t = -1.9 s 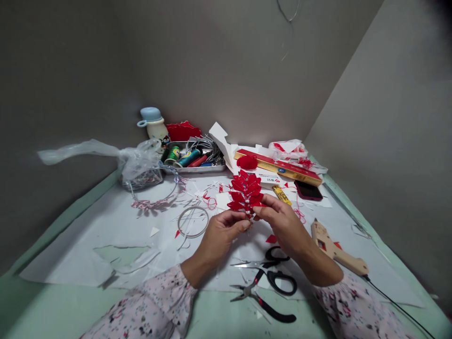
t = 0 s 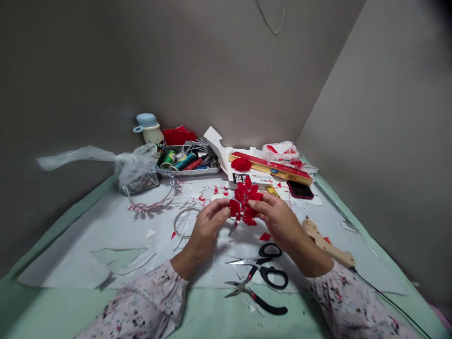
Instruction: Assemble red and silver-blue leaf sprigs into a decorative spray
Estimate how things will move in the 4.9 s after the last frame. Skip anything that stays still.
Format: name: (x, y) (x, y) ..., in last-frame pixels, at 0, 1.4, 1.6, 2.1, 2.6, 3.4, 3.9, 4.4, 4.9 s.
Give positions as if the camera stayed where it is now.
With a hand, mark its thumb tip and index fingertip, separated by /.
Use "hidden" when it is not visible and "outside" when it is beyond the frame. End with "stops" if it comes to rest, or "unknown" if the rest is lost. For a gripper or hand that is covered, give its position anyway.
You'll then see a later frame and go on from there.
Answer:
red and silver-blue leaf spray: (244, 202) (246, 197) (245, 196) (249, 198) (274, 216) (285, 226) stops
beige hot glue gun: (324, 245) (324, 245) (313, 238) (325, 234) (372, 242) (348, 250) stops
left hand: (230, 209)/(234, 204) (243, 224)/(246, 221) (243, 223)/(245, 220) (244, 226)/(244, 222) (259, 240)/(263, 238) (268, 250)/(275, 250) (270, 252)/(276, 253) stops
right hand: (249, 202)/(247, 202) (288, 199)/(285, 196) (318, 235)/(320, 241) (334, 246)/(325, 235) (355, 262)/(341, 249) (334, 267)/(318, 243) (335, 267)/(318, 247) (335, 268)/(319, 243) (336, 268)/(322, 242)

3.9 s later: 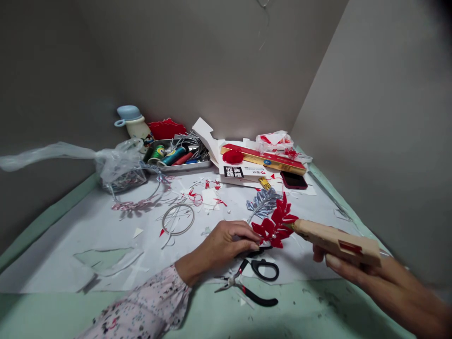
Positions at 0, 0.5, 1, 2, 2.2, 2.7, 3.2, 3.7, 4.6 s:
red and silver-blue leaf spray: (275, 221) (275, 221) (275, 221) (275, 221) (276, 221) (238, 184) (224, 176) (219, 174) (221, 177)
beige hot glue gun: (338, 243) (336, 244) (337, 243) (336, 244) (346, 244) (337, 217) (325, 221) (317, 216) (317, 216)
left hand: (259, 247)/(265, 247) (259, 247)/(265, 246) (259, 249)/(265, 247) (259, 247)/(264, 245) (259, 247)/(263, 244) (235, 216)/(235, 212) (224, 208)/(222, 203) (221, 204)/(220, 199) (222, 208)/(222, 202)
right hand: (325, 259)/(309, 239) (324, 260)/(310, 235) (326, 260)/(313, 233) (324, 260)/(311, 237) (329, 263)/(316, 254) (326, 228)/(319, 231) (321, 224)/(327, 233) (249, 217)/(245, 220) (230, 214)/(227, 216)

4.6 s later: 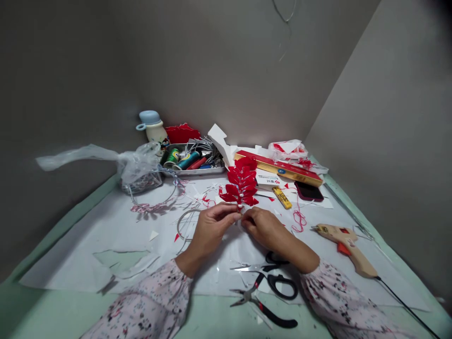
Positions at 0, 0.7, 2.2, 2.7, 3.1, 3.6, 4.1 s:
red and silver-blue leaf spray: (240, 185) (240, 186) (257, 203) stops
left hand: (241, 216)/(240, 210) (242, 215)/(240, 209) (254, 233)/(255, 228) stops
right hand: (245, 222)/(242, 223) (269, 196)/(266, 199) (270, 203)/(266, 205) (270, 203)/(264, 204) stops

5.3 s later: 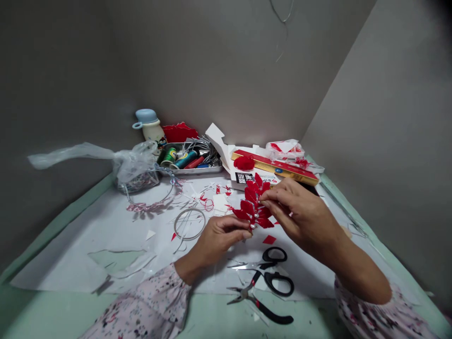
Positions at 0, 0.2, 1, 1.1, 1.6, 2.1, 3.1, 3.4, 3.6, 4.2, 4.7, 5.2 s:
red and silver-blue leaf spray: (255, 204) (255, 204) (250, 198) (247, 195) (231, 178) (233, 179) (246, 194) (249, 197) (250, 198) (249, 199) (247, 198) (247, 193)
left hand: (251, 236)/(253, 230) (251, 235)/(252, 230) (248, 228)/(247, 224) (246, 225)/(244, 221) (231, 208)/(230, 204) (232, 209)/(230, 203) (243, 226)/(242, 221) (243, 229)/(244, 225) (244, 230)/(245, 227) (245, 230)/(245, 228) (245, 228)/(244, 225) (242, 222)/(240, 215)
right hand: (269, 203)/(261, 204) (269, 202)/(261, 204) (282, 189)/(275, 189) (293, 181)/(287, 184) (324, 200)/(329, 231) (325, 176)/(330, 197) (257, 193)/(254, 201) (256, 194)/(256, 202) (255, 195)/(252, 200) (253, 196)/(248, 199) (251, 207)/(244, 207) (244, 219)/(237, 209)

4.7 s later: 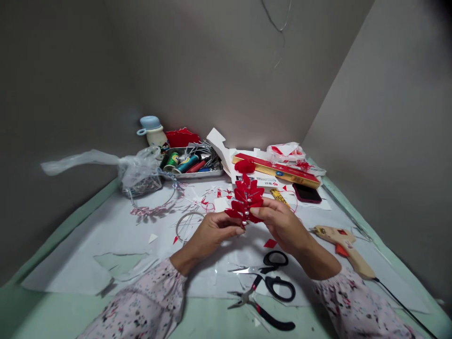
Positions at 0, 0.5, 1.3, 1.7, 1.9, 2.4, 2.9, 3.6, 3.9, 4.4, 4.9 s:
red and silver-blue leaf spray: (246, 202) (247, 196) (249, 195) (234, 206) (233, 206) (237, 209) stops
left hand: (245, 231)/(245, 228) (243, 225)/(240, 218) (229, 210)/(231, 205) (227, 207)/(230, 208) (227, 208)/(231, 208) (231, 210)/(233, 220) (235, 212)/(236, 218) (240, 215)/(240, 217) (241, 217)/(244, 212) (241, 226)/(243, 211) (242, 221)/(243, 212)
right hand: (250, 211)/(243, 210) (244, 222)/(237, 212) (239, 216)/(239, 214) (233, 233)/(230, 232) (234, 238)/(231, 228) (245, 210)/(248, 220) (243, 214)/(240, 218) (243, 215)/(240, 216) (243, 214)/(241, 214) (246, 213)/(241, 208) (247, 216)/(243, 214)

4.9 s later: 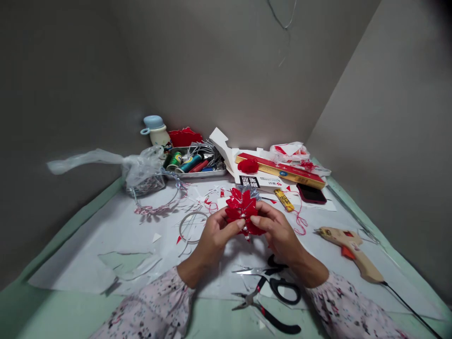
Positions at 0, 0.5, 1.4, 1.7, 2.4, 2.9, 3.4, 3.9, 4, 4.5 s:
left hand: (246, 222)/(248, 212) (241, 223)/(245, 219) (242, 221)/(246, 214) (245, 221)/(249, 215) (247, 222)/(249, 218) (249, 225)/(251, 221) stops
right hand: (252, 216)/(247, 214) (255, 214)/(256, 219) (254, 214)/(256, 215) (255, 214)/(257, 216) (255, 217)/(260, 220) (260, 209)/(258, 214) (249, 217)/(244, 214) stops

